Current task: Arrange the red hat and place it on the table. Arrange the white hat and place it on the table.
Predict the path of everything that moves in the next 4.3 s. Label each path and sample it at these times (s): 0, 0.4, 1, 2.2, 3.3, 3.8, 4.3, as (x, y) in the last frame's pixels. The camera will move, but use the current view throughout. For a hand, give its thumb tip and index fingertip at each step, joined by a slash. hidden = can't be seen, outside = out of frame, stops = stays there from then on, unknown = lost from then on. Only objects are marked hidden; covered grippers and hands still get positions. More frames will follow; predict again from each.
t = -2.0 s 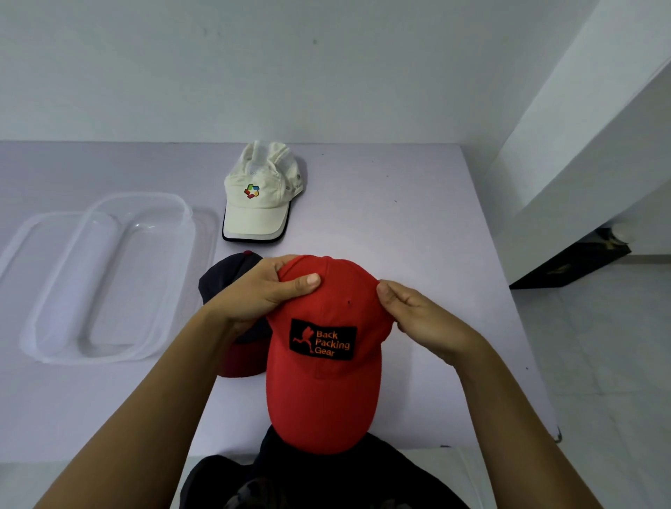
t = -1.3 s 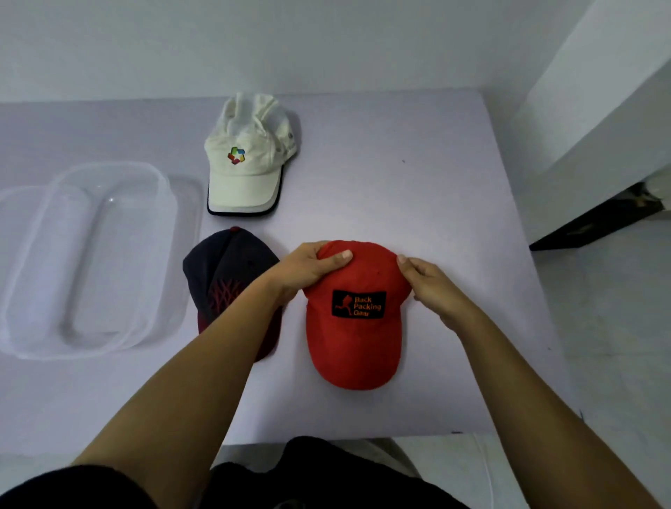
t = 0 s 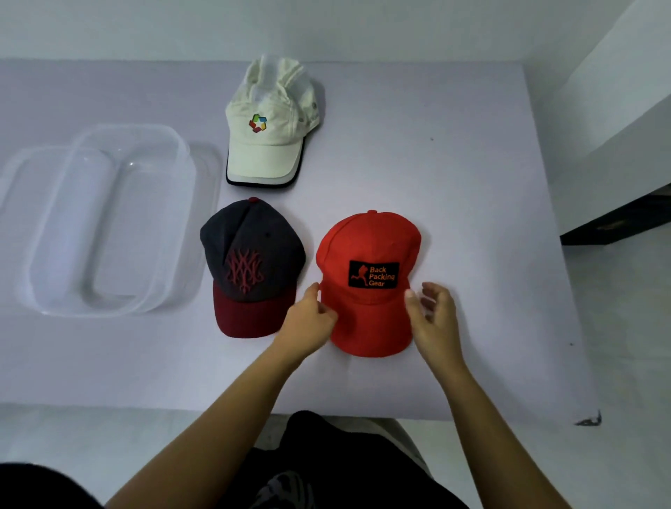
red cap with black patch: (369, 280) (369, 283) (369, 283) (364, 299) stops
white cap with colorful logo: (268, 124) (268, 124) (268, 124) (268, 124) (261, 81) (243, 43) (248, 114)
left hand: (330, 312)/(318, 280) (326, 316)/(327, 304) (334, 222)/(333, 235) (254, 155)/(266, 146) (224, 131)/(241, 86) (229, 158)/(185, 66) (231, 190)/(184, 119)
right hand: (404, 294)/(417, 285) (381, 321)/(404, 298) (422, 244)/(417, 243) (342, 142)/(336, 133) (261, 139)/(282, 75) (249, 136)/(278, 33) (232, 155)/(263, 69)

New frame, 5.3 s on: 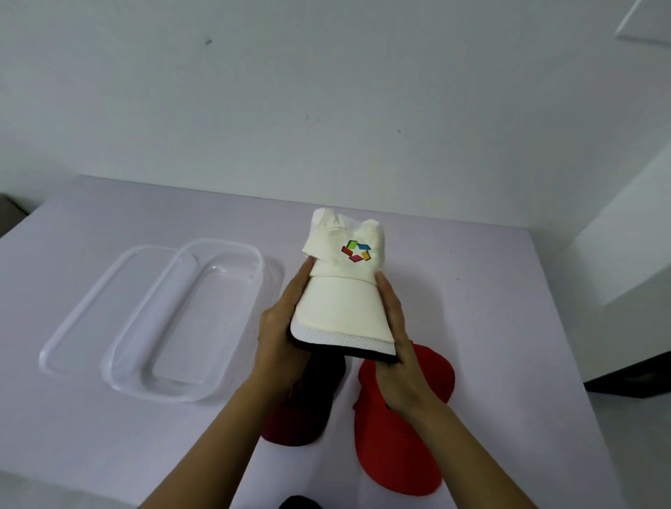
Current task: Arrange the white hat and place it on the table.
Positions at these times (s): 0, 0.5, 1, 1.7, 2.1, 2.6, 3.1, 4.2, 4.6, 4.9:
white cap with colorful logo: (344, 281) (357, 282) (362, 286) (350, 325) (356, 331) (348, 359) (350, 332) (372, 326) (364, 337) (358, 343)
left hand: (330, 310)/(308, 257) (325, 322)/(317, 266) (319, 335)/(330, 268) (332, 267)/(345, 274) (355, 272)/(360, 282) (356, 287)/(363, 294) (344, 262)/(344, 284) (352, 328)/(358, 304) (325, 272)/(338, 255) (344, 278)/(347, 282)
right hand: (359, 336)/(370, 283) (374, 325)/(386, 267) (387, 334)/(397, 272) (379, 371)/(378, 309) (383, 289)/(380, 253) (370, 301)/(374, 300) (419, 339)/(378, 317) (411, 347)/(372, 325) (401, 346)/(370, 332) (398, 348)/(365, 335)

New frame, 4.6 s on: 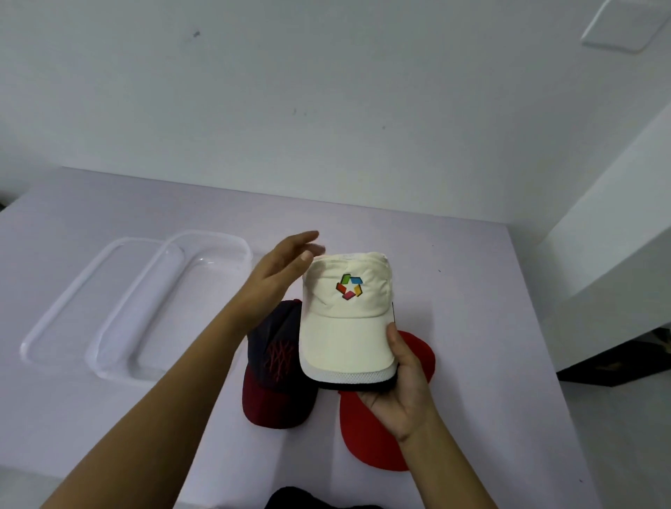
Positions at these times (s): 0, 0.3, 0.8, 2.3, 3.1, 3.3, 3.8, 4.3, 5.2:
white cap with colorful logo: (348, 318) (342, 323) (341, 315) (353, 327) (340, 347) (335, 354) (333, 335) (343, 320) (351, 249)
left hand: (311, 257)/(324, 241) (329, 262)/(332, 266) (319, 242)/(318, 238) (365, 274)/(336, 290) (367, 274)/(333, 291) (363, 262)/(331, 291) (358, 252)/(329, 275) (295, 235)/(303, 243) (333, 268)/(329, 261)
right hand: (382, 324)/(354, 315) (379, 327)/(349, 318) (378, 322)/(345, 312) (360, 333)/(354, 316) (346, 339)/(338, 327) (344, 343)/(334, 332) (365, 332)/(338, 327) (376, 326)/(353, 317) (365, 255)/(360, 260)

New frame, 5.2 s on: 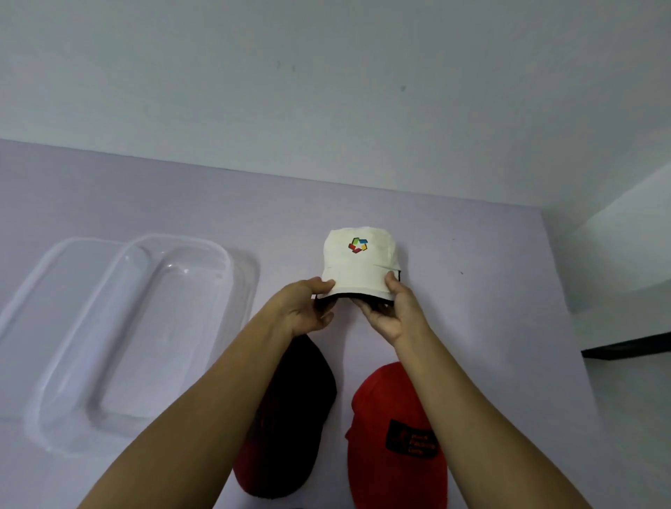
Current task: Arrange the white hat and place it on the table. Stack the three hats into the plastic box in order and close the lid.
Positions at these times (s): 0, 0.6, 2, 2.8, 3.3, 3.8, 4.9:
white cap with colorful logo: (360, 264) (352, 292) (355, 291) (354, 281) stops
navy cap with maroon brim: (288, 417) (288, 417) (288, 417) (288, 417) (288, 417) (278, 405) (290, 418)
left hand: (337, 292)/(332, 282) (319, 286)/(314, 274) (349, 279)/(342, 271) (252, 374)/(242, 339) (240, 483)/(239, 432) (258, 497)/(251, 422) (269, 356)/(280, 370)
right hand: (378, 273)/(370, 274) (378, 302)/(397, 294) (365, 294)/(376, 272) (314, 385)/(334, 338) (291, 495)/(320, 442) (287, 449)/(309, 442) (283, 442)/(328, 400)

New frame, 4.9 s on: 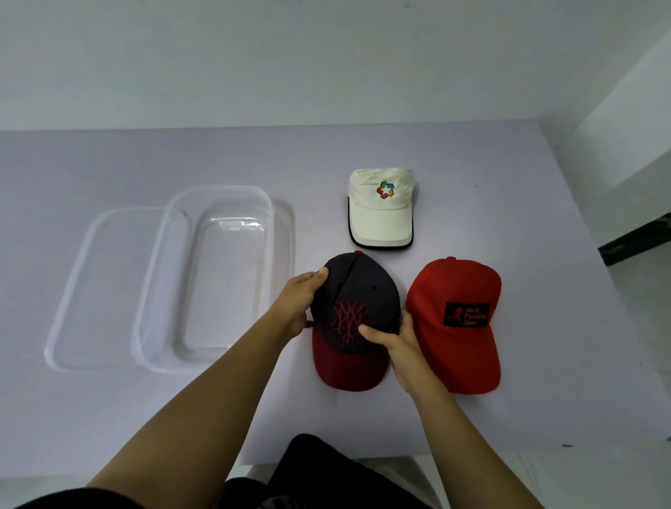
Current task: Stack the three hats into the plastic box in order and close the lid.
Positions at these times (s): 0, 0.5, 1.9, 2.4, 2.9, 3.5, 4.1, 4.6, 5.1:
red cap with black patch: (457, 321) (457, 321) (457, 321) (457, 321) (457, 321) (454, 322) (413, 336) (272, 232) (126, 151)
navy cap with maroon brim: (354, 319) (358, 313) (222, 299) (224, 302) (220, 302) (220, 302) (220, 302) (220, 302) (213, 301)
left hand: (329, 268)/(338, 282) (329, 250)/(341, 269) (179, 258)/(193, 269) (206, 253)/(201, 232) (391, 284)/(374, 272) (446, 284)/(437, 279) (396, 288)/(408, 301) (215, 174)/(240, 190) (69, 118)/(91, 127)
right hand: (357, 333)/(381, 305) (377, 337)/(370, 304) (236, 319)/(264, 282) (250, 331)/(281, 292) (433, 294)/(455, 273) (462, 316)/(491, 284) (411, 333)/(459, 290) (332, 301)/(355, 286) (191, 292)/(235, 243)

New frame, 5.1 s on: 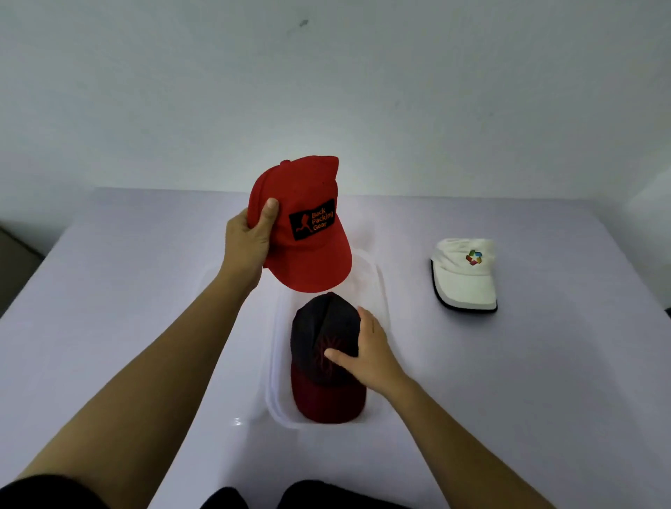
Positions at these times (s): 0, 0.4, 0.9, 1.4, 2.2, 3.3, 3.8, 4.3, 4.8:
red cap with black patch: (302, 222) (304, 220) (332, 293) (337, 297) (330, 293) (330, 290) (330, 291) (329, 289) (343, 289)
left hand: (273, 197)/(284, 203) (272, 199)/(284, 201) (300, 273)/(315, 284) (309, 284)/(316, 317) (293, 310)/(292, 306) (300, 305)/(301, 316) (295, 305)/(294, 319) (296, 297)/(298, 292) (332, 303)/(326, 275)
right hand: (324, 348)/(356, 303) (311, 362)/(340, 310) (315, 383)/(345, 322) (322, 375)/(359, 314) (326, 357)/(362, 306) (346, 309)/(359, 313) (354, 300)/(358, 318) (354, 302)/(354, 290) (351, 324)/(358, 285)

